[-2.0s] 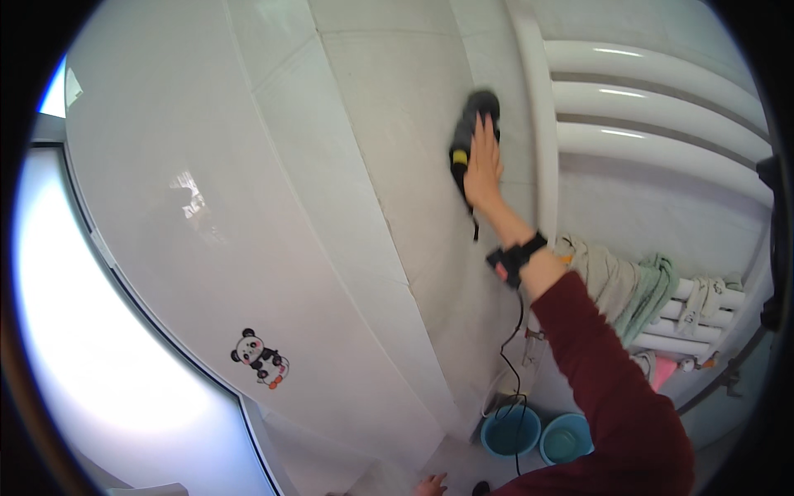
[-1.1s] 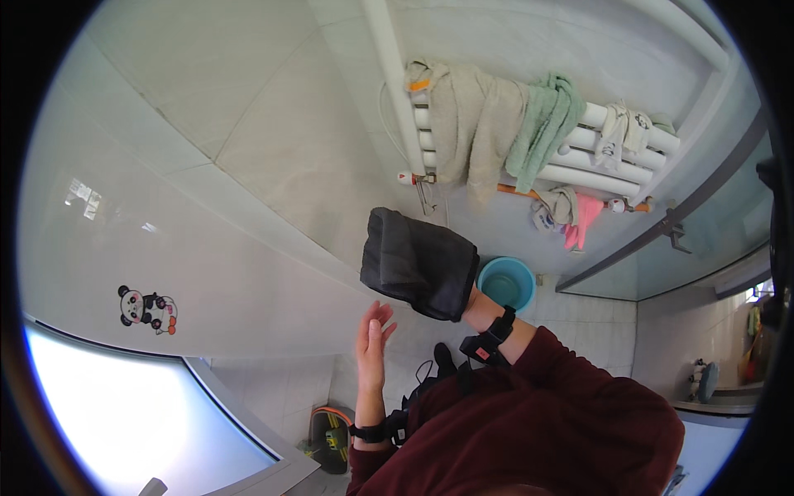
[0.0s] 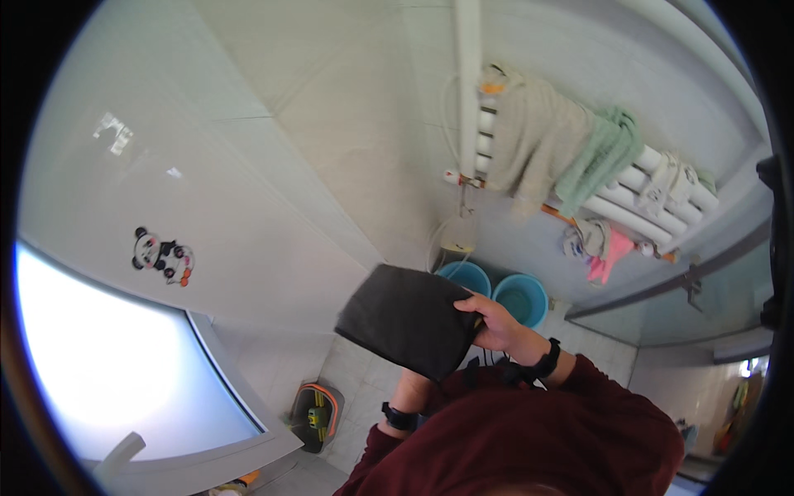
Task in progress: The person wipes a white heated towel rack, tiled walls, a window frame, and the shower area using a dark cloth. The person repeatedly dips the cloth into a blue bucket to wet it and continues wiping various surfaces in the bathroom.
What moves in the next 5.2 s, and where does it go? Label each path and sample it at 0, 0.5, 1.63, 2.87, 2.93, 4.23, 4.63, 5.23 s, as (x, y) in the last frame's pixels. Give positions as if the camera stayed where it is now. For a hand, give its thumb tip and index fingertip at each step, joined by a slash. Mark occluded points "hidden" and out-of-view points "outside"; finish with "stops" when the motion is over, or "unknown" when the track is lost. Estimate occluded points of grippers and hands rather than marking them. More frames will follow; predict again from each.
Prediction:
dark grey and yellow cloth: (407, 319) (239, 252) (311, 151) (129, 32) (153, 62) (362, 250) (186, 81) (109, 14)
left hand: (383, 311)/(399, 299) (237, 269)/(233, 235) (344, 167)/(299, 152) (141, 36)/(138, 21) (168, 69)/(159, 52) (357, 240)/(370, 232) (210, 86)/(198, 73) unknown
right hand: (460, 302)/(436, 292) (460, 287)/(449, 280) (459, 281)/(451, 282) (473, 291)/(466, 289) (474, 293)/(467, 291) (511, 307)/(504, 302) (508, 298)/(503, 295) (502, 298)/(497, 294)

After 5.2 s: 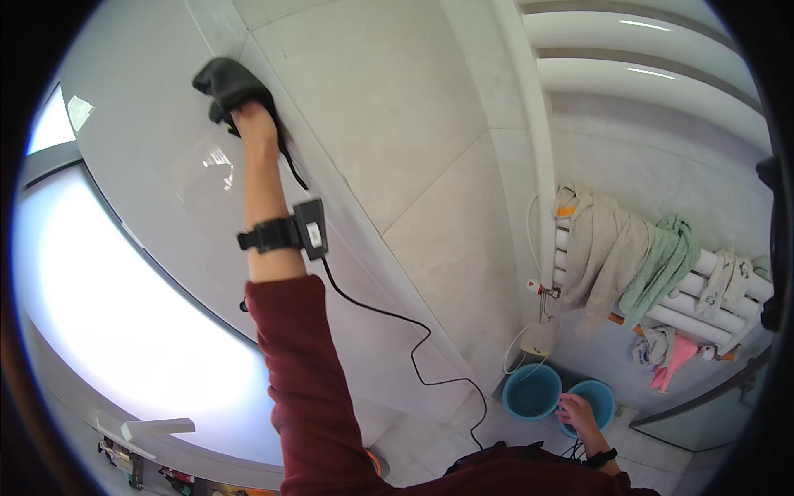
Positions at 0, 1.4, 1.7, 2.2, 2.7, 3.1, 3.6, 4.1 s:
dark grey and yellow cloth: (232, 89) (512, 383) (528, 356) (352, 161) outside (414, 124) outside hidden
left hand: (238, 89)/(232, 82) (509, 402)/(524, 364) (444, 352)/(425, 319) (422, 276)/(382, 248) (420, 273)/(379, 251) (423, 271)/(381, 250) (428, 272)/(388, 252) (426, 279)/(391, 260)
right hand: (562, 402)/(560, 398) (549, 384)/(524, 375) (544, 340)/(525, 322) (348, 174)/(337, 124) outside (400, 134)/(408, 81) outside outside

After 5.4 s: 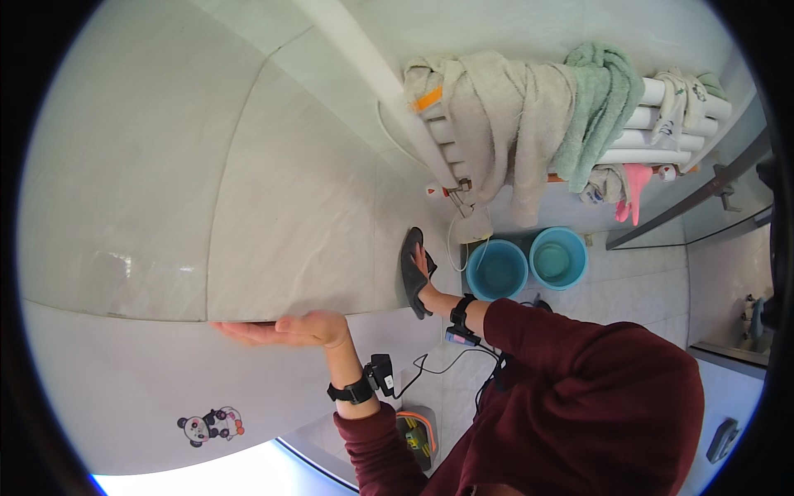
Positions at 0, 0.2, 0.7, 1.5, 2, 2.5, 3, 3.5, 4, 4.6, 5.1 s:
dark grey and yellow cloth: (413, 269) (406, 283) (319, 270) (190, 61) (400, 240) (240, 241) hidden (150, 42) (334, 162) (412, 261) (384, 317)
left hand: (275, 324)/(217, 321) (278, 325)/(216, 323) (285, 332)/(230, 315) (294, 314)/(241, 309) unknown
right hand: (411, 266)/(411, 245) (397, 286)/(400, 260) (318, 308)/(294, 266) (165, 63)/(162, 21) (384, 231)/(389, 200) (248, 285)/(203, 251) unknown

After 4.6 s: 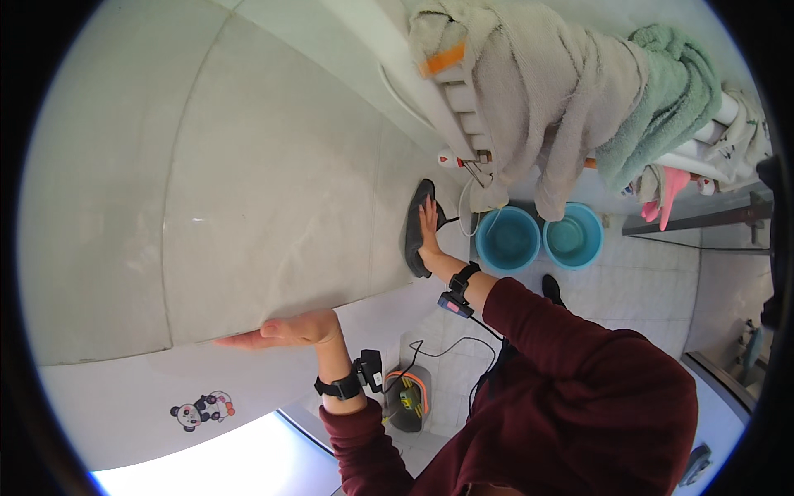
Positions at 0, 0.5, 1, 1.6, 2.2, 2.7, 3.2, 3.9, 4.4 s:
dark grey and yellow cloth: (419, 228) (382, 297) (444, 254) (398, 272) (442, 292) (438, 328) (257, 285) (394, 263) (373, 276)
left hand: (254, 333)/(218, 324) (258, 332)/(206, 338) (266, 346)/(210, 349) (276, 319)/(219, 325) (449, 313)/(461, 290) (412, 345)/(417, 313) (258, 279)/(214, 280) (385, 266)/(373, 268) (374, 276)/(341, 273)
right hand: (413, 230)/(416, 201) (373, 305)/(386, 262) (444, 236)/(449, 225) (402, 251)/(401, 233) (475, 288)/(449, 303) (459, 268)/(438, 275) (511, 244)/(504, 251) (518, 247)/(505, 252) (504, 255)/(492, 260)

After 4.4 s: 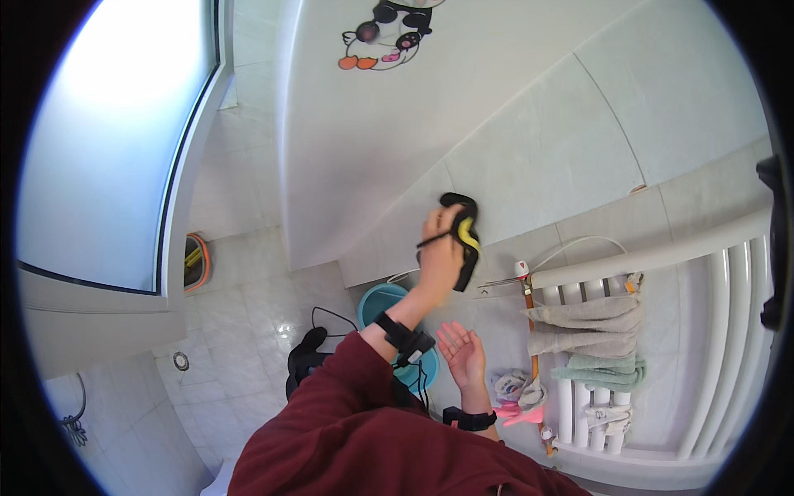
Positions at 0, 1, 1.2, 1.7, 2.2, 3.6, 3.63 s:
dark grey and yellow cloth: (460, 239) (434, 253) (436, 255) (435, 256) (412, 222) (653, 9) (634, 20)
left hand: (452, 237)/(458, 208) (429, 248)/(444, 216) (430, 246)/(445, 213) (434, 245)/(445, 221) (407, 217)/(404, 200) (653, 13)/outside (634, 27)/(638, 1)

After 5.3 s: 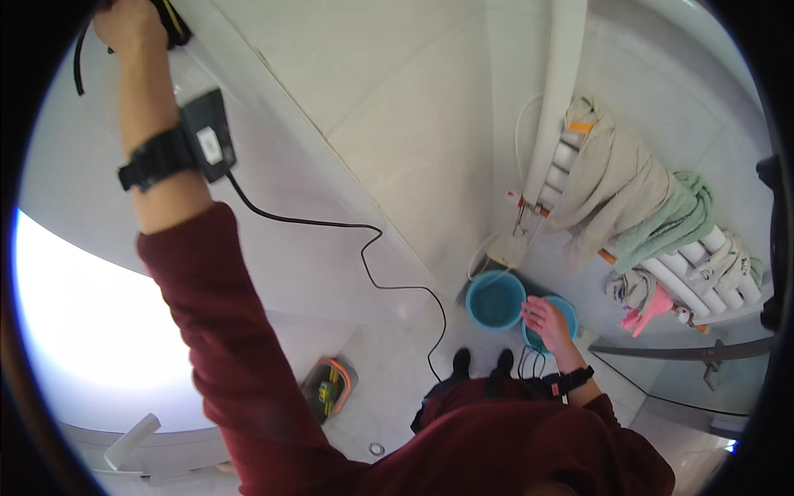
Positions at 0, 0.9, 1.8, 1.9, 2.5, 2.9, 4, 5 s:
dark grey and yellow cloth: (161, 25) (390, 265) (453, 344) (451, 351) (425, 459) (391, 479) (234, 457) (272, 430)
left hand: outside (394, 260)/(390, 254) (428, 343)/(443, 324) (422, 353)/(439, 332) (380, 467)/(396, 449) (410, 488)/(393, 478) (259, 458)/(239, 460) (288, 433)/(271, 431)
right hand: (544, 299)/(529, 299) (550, 322)/(539, 327) (539, 314)/(528, 314) (519, 324)/(506, 320) (448, 445)/(441, 434) (425, 454)/(418, 456) (279, 416)/(263, 406) (261, 429)/(245, 416)

